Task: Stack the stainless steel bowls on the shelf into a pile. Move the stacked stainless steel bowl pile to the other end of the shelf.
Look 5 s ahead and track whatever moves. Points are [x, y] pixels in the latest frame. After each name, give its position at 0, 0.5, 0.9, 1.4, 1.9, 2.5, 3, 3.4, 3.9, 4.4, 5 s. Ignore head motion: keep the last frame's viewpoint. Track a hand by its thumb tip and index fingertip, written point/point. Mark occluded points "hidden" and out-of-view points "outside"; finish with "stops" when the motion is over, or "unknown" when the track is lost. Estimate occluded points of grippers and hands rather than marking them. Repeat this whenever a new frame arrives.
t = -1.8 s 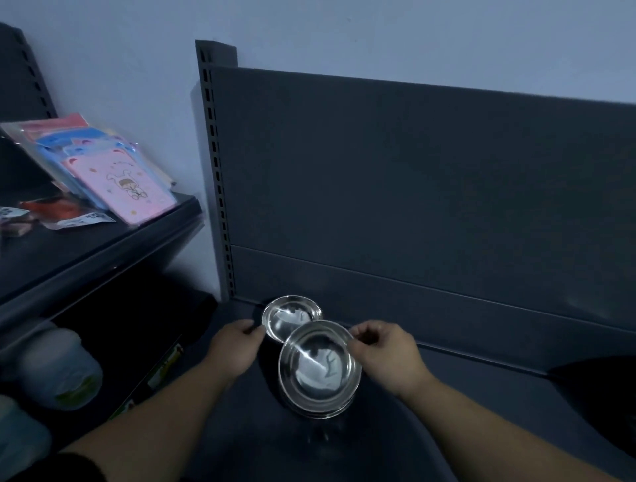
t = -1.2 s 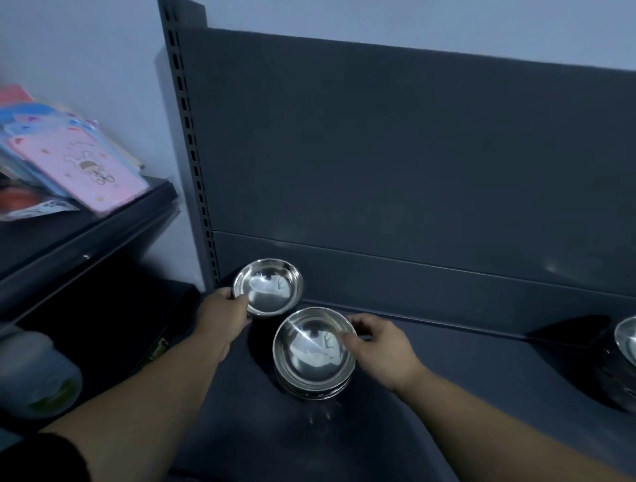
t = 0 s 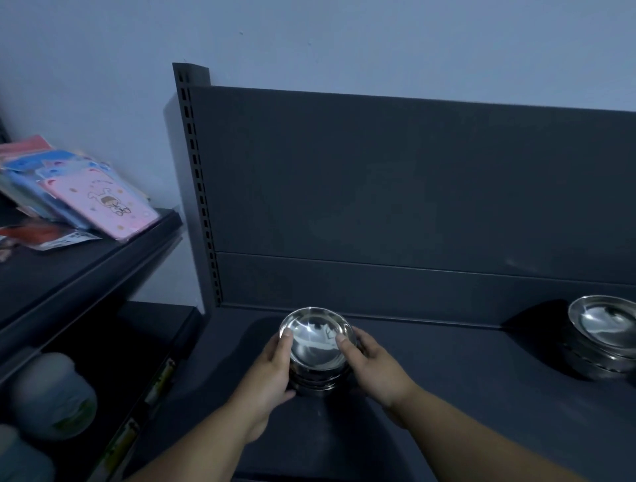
single stainless steel bowl: [316, 339] [444, 379] outside hidden hidden hidden outside outside outside outside outside
stack of steel bowls: [317, 352] [434, 389] outside hidden hidden outside outside outside outside outside outside
left hand: [290, 325]/[294, 324] [436, 384]/[419, 356] outside unknown
right hand: [334, 334]/[342, 324] [466, 393]/[464, 370] outside unknown

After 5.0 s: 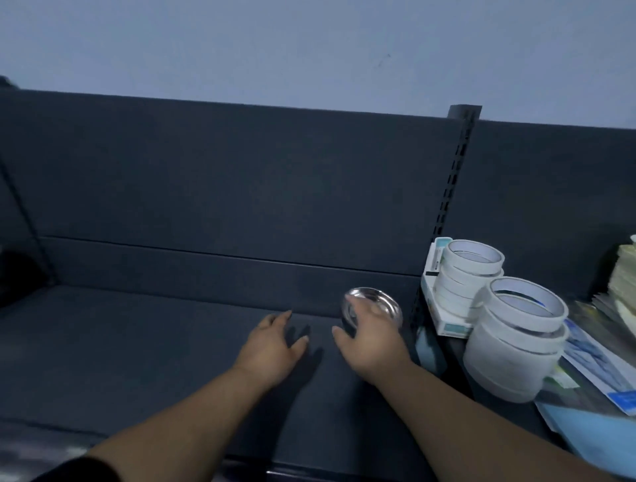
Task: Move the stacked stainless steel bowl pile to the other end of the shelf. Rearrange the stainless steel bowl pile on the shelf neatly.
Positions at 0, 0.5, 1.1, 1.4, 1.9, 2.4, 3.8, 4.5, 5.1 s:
stack of steel bowls: outside outside outside outside outside outside [256, 392] [296, 318] [291, 323]
left hand: [307, 333]/[286, 307] outside outside outside outside outside [221, 439]/[265, 371] [284, 349]/[280, 310] [242, 391]/[229, 351]
right hand: [333, 327]/[347, 294] [29, 449]/[78, 380] outside outside outside outside [235, 410]/[285, 403] [297, 335]/[310, 320] [277, 396]/[292, 373]

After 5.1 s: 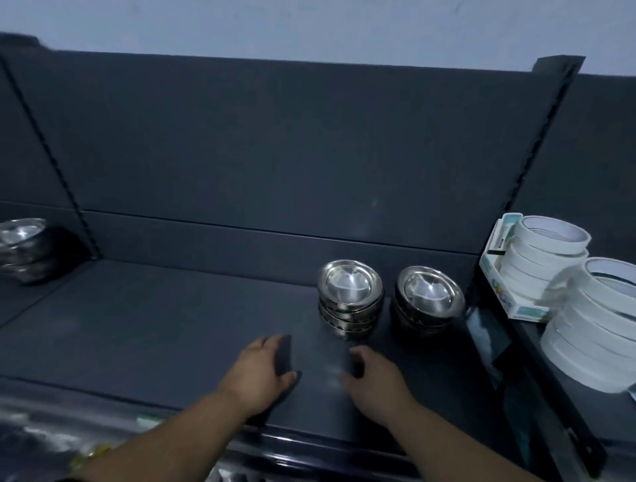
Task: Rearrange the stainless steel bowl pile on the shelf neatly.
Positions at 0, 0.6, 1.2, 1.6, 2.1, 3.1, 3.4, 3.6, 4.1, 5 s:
stack of steel bowls: outside outside outside outside outside outside outside outside [204, 355] [279, 285]
left hand: [301, 369]/[282, 328] outside outside outside outside outside outside outside [167, 398]/[228, 317] [256, 322]/[260, 274]
right hand: [336, 375]/[346, 352] outside outside outside outside outside outside outside [194, 358]/[222, 346] [267, 327]/[295, 311]

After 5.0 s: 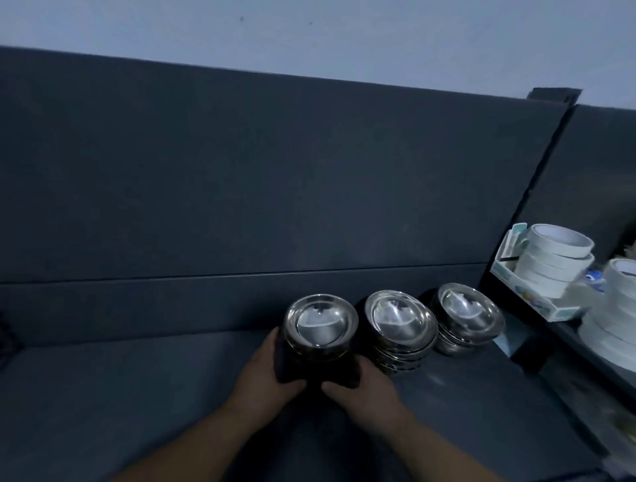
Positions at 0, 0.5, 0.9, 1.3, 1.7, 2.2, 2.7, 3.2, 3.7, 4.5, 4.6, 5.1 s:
stack of steel bowls: outside outside outside outside outside outside outside outside hidden outside [400, 476] [518, 403]
left hand: [308, 389]/[297, 329] outside/[128, 477] unknown
right hand: [322, 391]/[339, 361] outside/[257, 438] unknown

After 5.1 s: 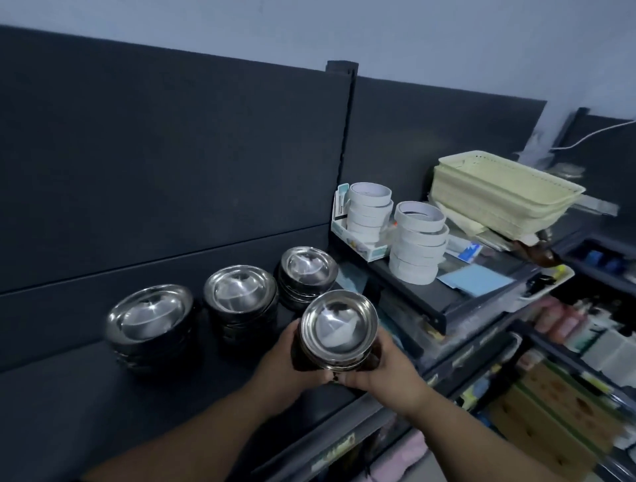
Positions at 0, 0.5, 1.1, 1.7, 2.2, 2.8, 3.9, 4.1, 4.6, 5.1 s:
stack of steel bowls: [338, 335] [342, 319] stops
left hand: [336, 381]/[317, 323] [314, 381]/[286, 334] unknown
right hand: [335, 381]/[354, 322] [356, 375]/[364, 343] unknown

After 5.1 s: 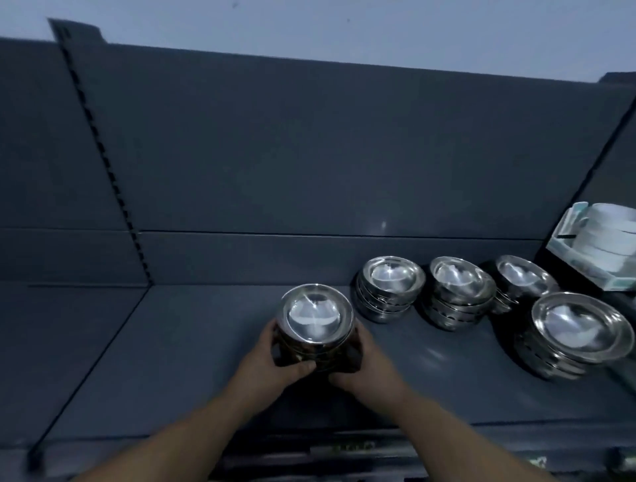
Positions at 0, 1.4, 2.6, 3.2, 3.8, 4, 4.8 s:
left hand: [314, 364]/[291, 314] [321, 367]/[299, 310] [321, 366]/[301, 308] [323, 348]/[291, 288] [335, 359]/[291, 289] [334, 351]/[294, 290] [327, 359]/[287, 287]
right hand: [330, 381]/[343, 315] [349, 313]/[347, 327] [351, 316]/[354, 333] [350, 307]/[348, 299] [357, 308]/[351, 301] [363, 305]/[353, 302] [361, 310]/[354, 305]

